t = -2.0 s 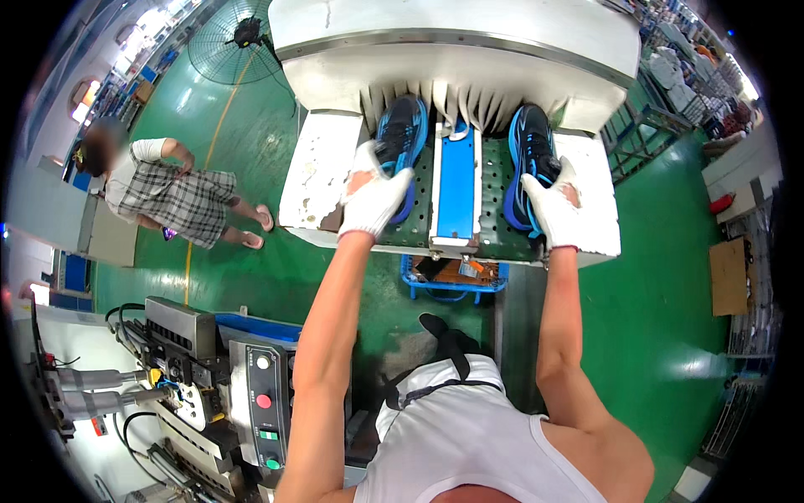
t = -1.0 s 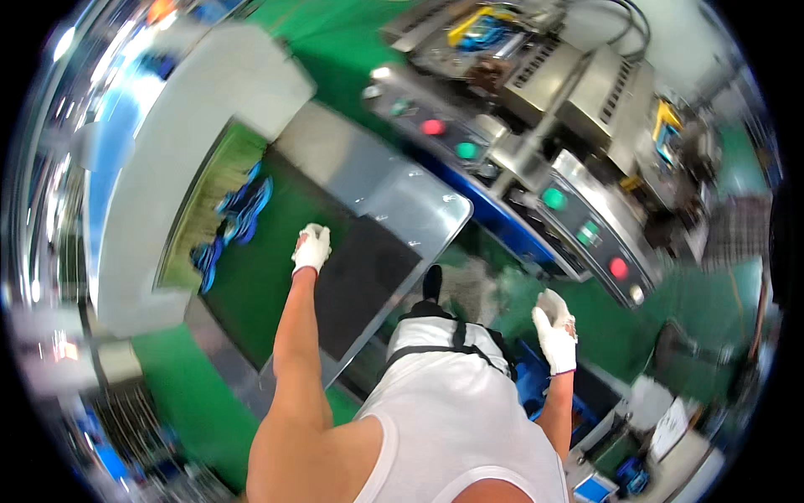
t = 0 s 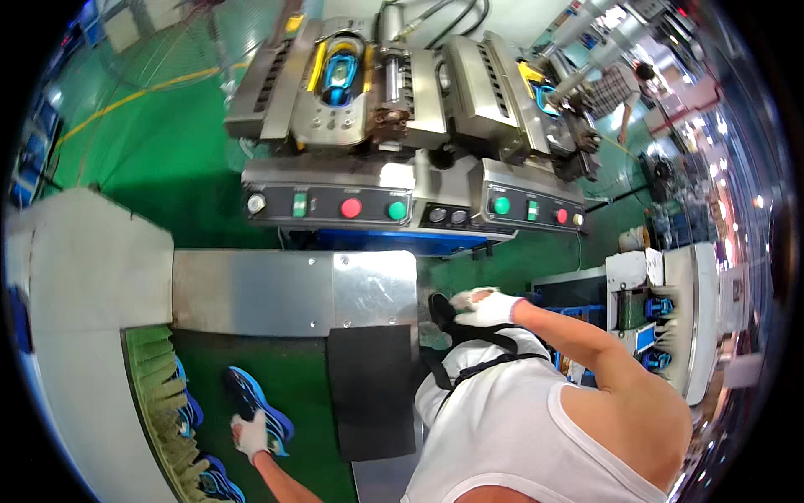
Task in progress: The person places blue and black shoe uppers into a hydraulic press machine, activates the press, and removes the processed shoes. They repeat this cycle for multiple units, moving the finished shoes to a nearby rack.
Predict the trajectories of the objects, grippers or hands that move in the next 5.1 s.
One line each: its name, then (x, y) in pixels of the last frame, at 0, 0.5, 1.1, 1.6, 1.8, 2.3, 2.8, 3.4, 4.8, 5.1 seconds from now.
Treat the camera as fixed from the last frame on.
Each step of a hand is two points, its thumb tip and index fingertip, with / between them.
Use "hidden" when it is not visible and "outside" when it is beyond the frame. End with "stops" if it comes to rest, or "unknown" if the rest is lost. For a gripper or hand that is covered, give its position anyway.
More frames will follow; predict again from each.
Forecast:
black and blue sneaker: (258, 409) (411, 326) (521, 136) (495, 141) (408, 71) (346, 81) (343, 89) (357, 40) stops
black and blue sneaker: (338, 75) (338, 75) (341, 71) (339, 66) (317, 133) (327, 342) (292, 301) (293, 271) (297, 288) (297, 288)
left hand: (261, 412)/(241, 416) (326, 329)/(317, 299) (350, 79)/(317, 54) (339, 63)/(298, 47) (320, 160)/(275, 142) (339, 356)/(305, 366) (309, 321)/(277, 324) (310, 299)/(283, 290) (222, 482)/(218, 500) (235, 490)/(233, 493)
right hand: (459, 321)/(455, 305) (412, 289)/(390, 316) (553, 178)/(516, 150) (519, 176)/(502, 165) (422, 85)/(415, 83) (330, 67)/(333, 69) (330, 83)/(337, 83) (339, 80)/(347, 59) (535, 279)/(535, 256) (494, 296)/(496, 270)

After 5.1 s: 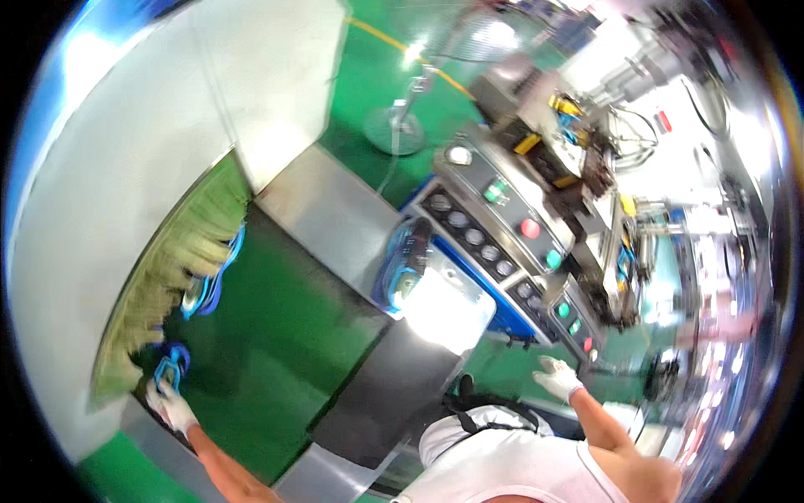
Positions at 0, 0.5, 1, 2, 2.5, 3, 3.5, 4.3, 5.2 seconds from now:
black and blue sneaker: (403, 264) (403, 264) (403, 264) (403, 264) (403, 264) (403, 264) (413, 251) (394, 267) (612, 455)
black and blue sneaker: (624, 262) (624, 262) (624, 262) (639, 280) (504, 338) (468, 278) (478, 295) (469, 296) (586, 502)
black and blue sneaker: (171, 366) (438, 358) (616, 356) (643, 311) (603, 257) (623, 253) (636, 258) stops
left hand: (158, 386)/(151, 386) (440, 379)/(438, 369) (632, 296)/(636, 271) (631, 282)/(637, 259) (494, 354)/(486, 327) (463, 302)/(457, 283) (428, 277)/(395, 250) (393, 286)/(368, 259) (600, 455)/(600, 433)
right hand: (533, 375)/(540, 357) (443, 388)/(442, 360) (607, 375)/(596, 371) (633, 327)/(630, 327) (602, 250)/(604, 257) (619, 258)/(635, 253) (547, 318)/(563, 294) (460, 320)/(460, 319) (572, 500)/outside

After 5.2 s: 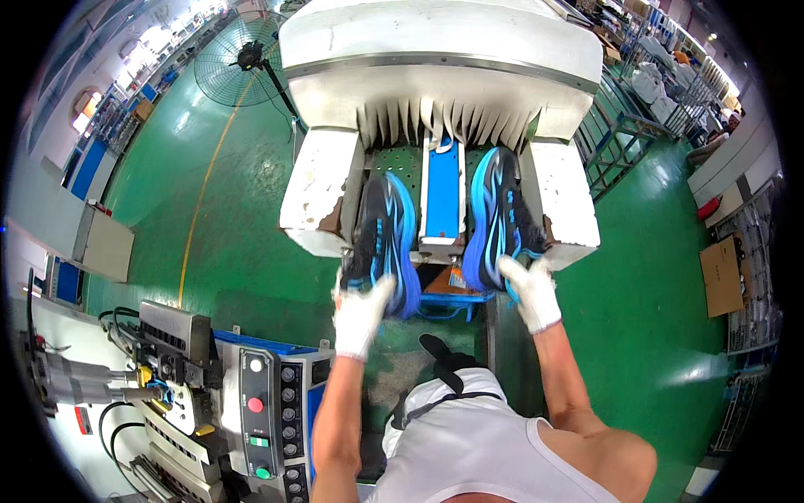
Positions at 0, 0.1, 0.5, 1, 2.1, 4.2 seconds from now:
black and blue sneaker: (161, 392) (161, 392) (161, 392) (161, 392) (161, 392) outside
black and blue sneaker: (383, 243) (388, 180) (383, 131) (391, 183) hidden hidden
black and blue sneaker: (499, 220) (507, 184) (490, 152) hidden hidden hidden
left hand: (393, 280)/(358, 272) (400, 215)/(354, 207) (409, 143)/(379, 134) (379, 494)/(385, 494) outside outside
right hand: (498, 259)/(516, 252) (503, 216)/(533, 208) (493, 140)/(516, 128) (361, 363)/(347, 355) (352, 466)/(341, 453) outside

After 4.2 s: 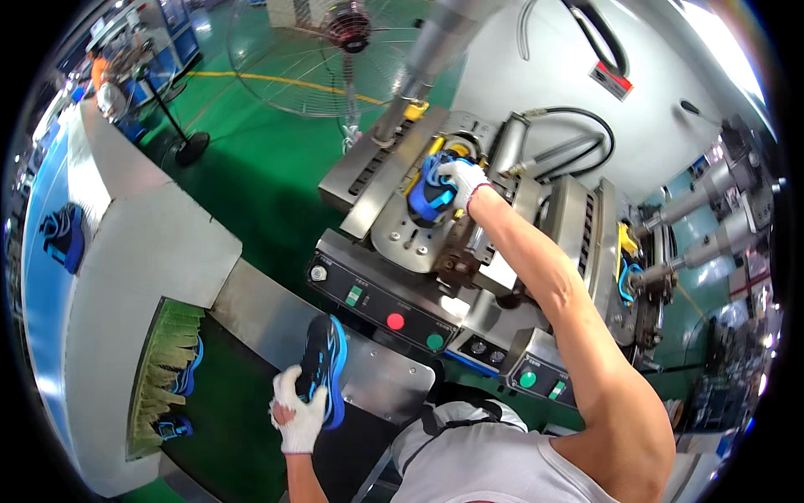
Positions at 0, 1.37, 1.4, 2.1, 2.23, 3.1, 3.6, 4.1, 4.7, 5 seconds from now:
black and blue sneaker: (323, 371) (335, 358) (337, 356) (332, 366) stops
black and blue sneaker: (627, 277) (627, 277) (627, 277) (627, 277) (627, 277) (627, 277) (627, 277) (627, 277) (627, 277) (595, 278)
black and blue sneaker: (436, 186) (436, 193) (437, 191) (448, 172) stops
black and blue sneaker: (173, 428) (173, 428) (173, 428) (173, 428) (173, 428) (180, 437) (227, 448) (300, 446) (570, 415) (585, 428)
left hand: (320, 394)/(296, 373) (340, 387)/(328, 370) (340, 384)/(329, 368) (341, 443)/(326, 427) (359, 466)/(351, 450) (170, 432)/(158, 431) (226, 457)/(215, 454) (294, 452)/(291, 444) (619, 374)/(627, 355) (599, 281)/(584, 254)
right hand: (439, 188)/(433, 177) (424, 171)/(429, 173) (426, 168)/(432, 169) (444, 349)/(442, 318) (433, 367)/(433, 332) (496, 431)/(508, 401) (441, 440)/(455, 416) (346, 468)/(343, 432) (566, 429)/(568, 411) (581, 456)/(575, 450)

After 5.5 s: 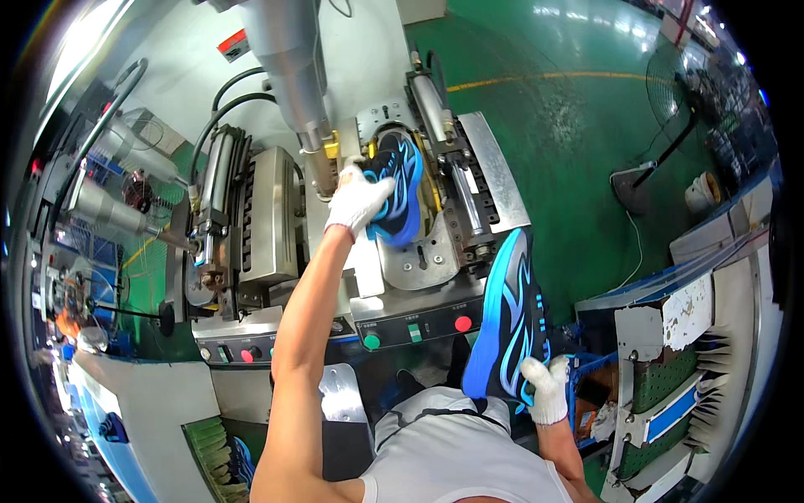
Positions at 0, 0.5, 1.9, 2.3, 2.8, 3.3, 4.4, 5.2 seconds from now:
black and blue sneaker: (287, 399) (287, 399) (281, 394) (312, 405) (480, 413) (717, 392) hidden hidden
black and blue sneaker: (393, 186) (335, 394) (341, 375) (366, 396) (528, 431) (675, 435) hidden hidden
black and blue sneaker: (509, 321) (407, 185) (390, 179) stops
black and blue sneaker: (241, 463) (241, 463) (241, 463) (241, 463) (241, 463) (241, 463) (241, 463) (256, 450)
left hand: (396, 183)/(361, 167) (332, 420)/(309, 395) (307, 405)/(287, 399) (315, 420)/(298, 407) (458, 430)/(459, 400) (685, 371)/(694, 337) (298, 465)/(298, 467) (268, 462)/(257, 459)
right hand: (526, 357)/(533, 356) (410, 171)/(421, 166) (338, 398)/(353, 382) (366, 404)/(368, 402) (520, 455)/(517, 456) (671, 437)/(673, 447) (451, 404)/(455, 394) (426, 406)/(444, 401)

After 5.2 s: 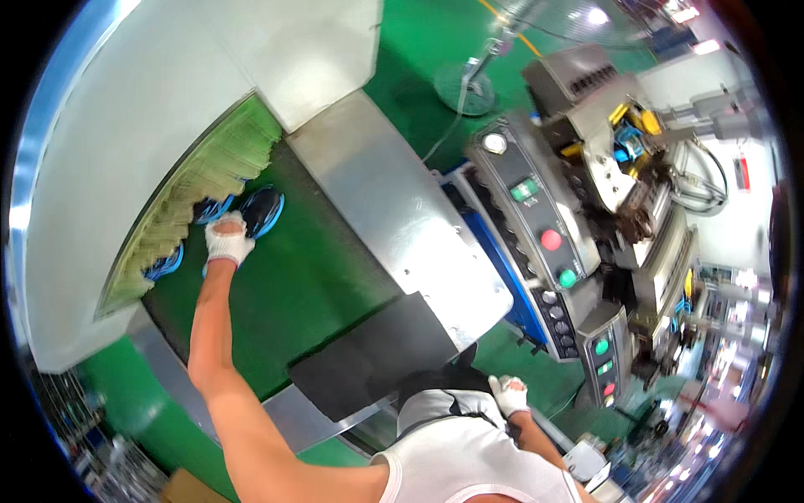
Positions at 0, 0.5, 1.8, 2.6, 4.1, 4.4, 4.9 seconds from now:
black and blue sneaker: (627, 145) (627, 145) (635, 162) (441, 292) (444, 256) stops
black and blue sneaker: (254, 215) (434, 328) (657, 264) (611, 131) (625, 161) stops
left hand: (252, 245)/(241, 226) (430, 352)/(411, 306) (626, 169)/(623, 125) (440, 319)/(414, 293) (409, 312)/(393, 283) (372, 368)/(359, 345) (325, 355)/(299, 337)
right hand: (491, 380)/(499, 387) (499, 334)/(485, 323) (652, 294)/(644, 277) (616, 122)/(614, 126) (525, 286)/(538, 254) (529, 286)/(547, 249) (532, 347)/(551, 317)

